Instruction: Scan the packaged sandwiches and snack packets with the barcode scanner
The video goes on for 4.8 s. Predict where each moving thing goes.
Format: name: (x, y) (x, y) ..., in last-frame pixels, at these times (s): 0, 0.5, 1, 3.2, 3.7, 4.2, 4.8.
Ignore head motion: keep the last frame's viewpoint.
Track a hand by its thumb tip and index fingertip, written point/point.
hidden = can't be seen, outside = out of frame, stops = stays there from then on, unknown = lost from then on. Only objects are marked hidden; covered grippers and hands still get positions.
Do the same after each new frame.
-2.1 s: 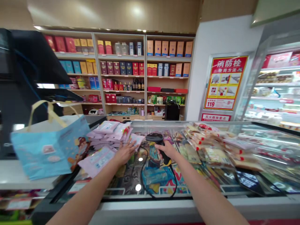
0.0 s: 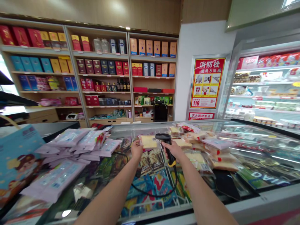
black and yellow barcode scanner: (166, 145) (166, 146) (151, 149) (172, 141) (171, 145) (171, 146) (157, 149)
clear-wrapped sandwich: (148, 142) (148, 142) (134, 145) (85, 176) stops
clear-wrapped sandwich: hidden hidden hidden hidden (153, 138) (154, 139) (143, 143)
left hand: (143, 146)/(141, 141) (142, 147)/(141, 142) (127, 151)/(126, 144) unknown
right hand: (160, 143)/(164, 147) (160, 146)/(164, 149) (144, 151)/(149, 153) (166, 140)/(170, 144) (166, 144)/(169, 146) (165, 145)/(169, 150) (150, 151)/(155, 153)

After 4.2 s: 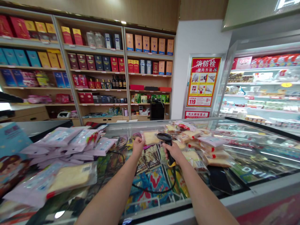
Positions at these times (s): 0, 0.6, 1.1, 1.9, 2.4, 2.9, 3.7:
black and yellow barcode scanner: (167, 144) (153, 147) (105, 161) (127, 153) (167, 143) (172, 143) (170, 150)
clear-wrapped sandwich: (150, 137) (138, 142) (74, 163) (56, 173) stops
left hand: (145, 141)/(141, 143) (131, 144)/(125, 147) (58, 168)/(48, 173) (111, 155)/(113, 151) unknown
right hand: (161, 144)/(165, 148) (146, 150)/(151, 152) (93, 167)/(103, 164) (116, 155)/(124, 157) (160, 143)/(164, 148) (165, 143)/(167, 147) (163, 149)/(168, 155)

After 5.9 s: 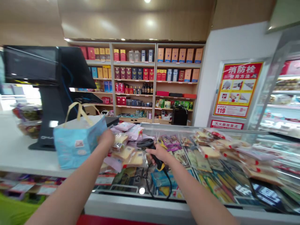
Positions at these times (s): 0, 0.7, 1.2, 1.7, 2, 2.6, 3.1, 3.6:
black and yellow barcode scanner: (150, 149) (199, 143) (210, 144) (209, 147) (206, 148) (206, 148) (196, 147) (163, 145)
clear-wrapped sandwich: hidden hidden (194, 140) (183, 140) (184, 140) (185, 140) (180, 139) (140, 134)
right hand: (145, 151)/(148, 151) (193, 142)/(197, 148) (204, 142)/(207, 147) (203, 144)/(205, 148) (200, 147)/(203, 150) (200, 147)/(203, 152) (191, 146)/(194, 150) (157, 145)/(160, 148)

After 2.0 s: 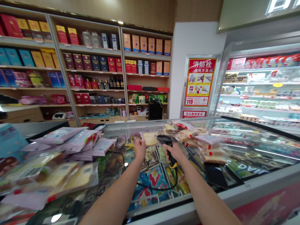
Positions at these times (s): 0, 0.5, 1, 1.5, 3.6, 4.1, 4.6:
black and yellow barcode scanner: (168, 145) (167, 145) (158, 146) (114, 154) (176, 137) (171, 143) (164, 149)
clear-wrapped sandwich: (150, 139) (150, 139) (143, 139) (82, 145) hidden (37, 161) (37, 161)
left hand: (143, 141)/(143, 144) (143, 141)/(143, 144) (136, 142)/(135, 145) (66, 149)/(63, 154) unknown
right hand: (162, 144)/(166, 147) (162, 145)/(166, 149) (152, 146)/(156, 150) (103, 157)/(112, 158) (172, 136)/(172, 140) (166, 141)/(168, 146) (158, 150)/(162, 152)

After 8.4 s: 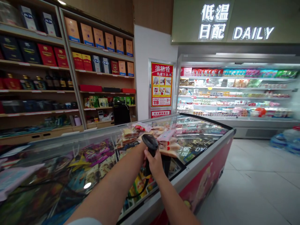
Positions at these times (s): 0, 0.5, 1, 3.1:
black and yellow barcode scanner: (150, 149) (151, 150) (136, 152) outside
right hand: (144, 150)/(146, 150) (147, 150)/(148, 153) (129, 151)/(134, 155) outside

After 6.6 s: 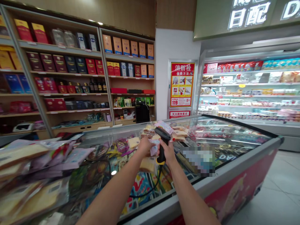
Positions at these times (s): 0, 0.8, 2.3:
black and yellow barcode scanner: (163, 140) (149, 145) (110, 163)
pale pink snack packet: (154, 146) (131, 139) hidden
left hand: (153, 145)/(150, 141) (124, 142)/(123, 138) unknown
right hand: (159, 140)/(159, 142) (146, 144)/(147, 149) (102, 164)/(109, 166)

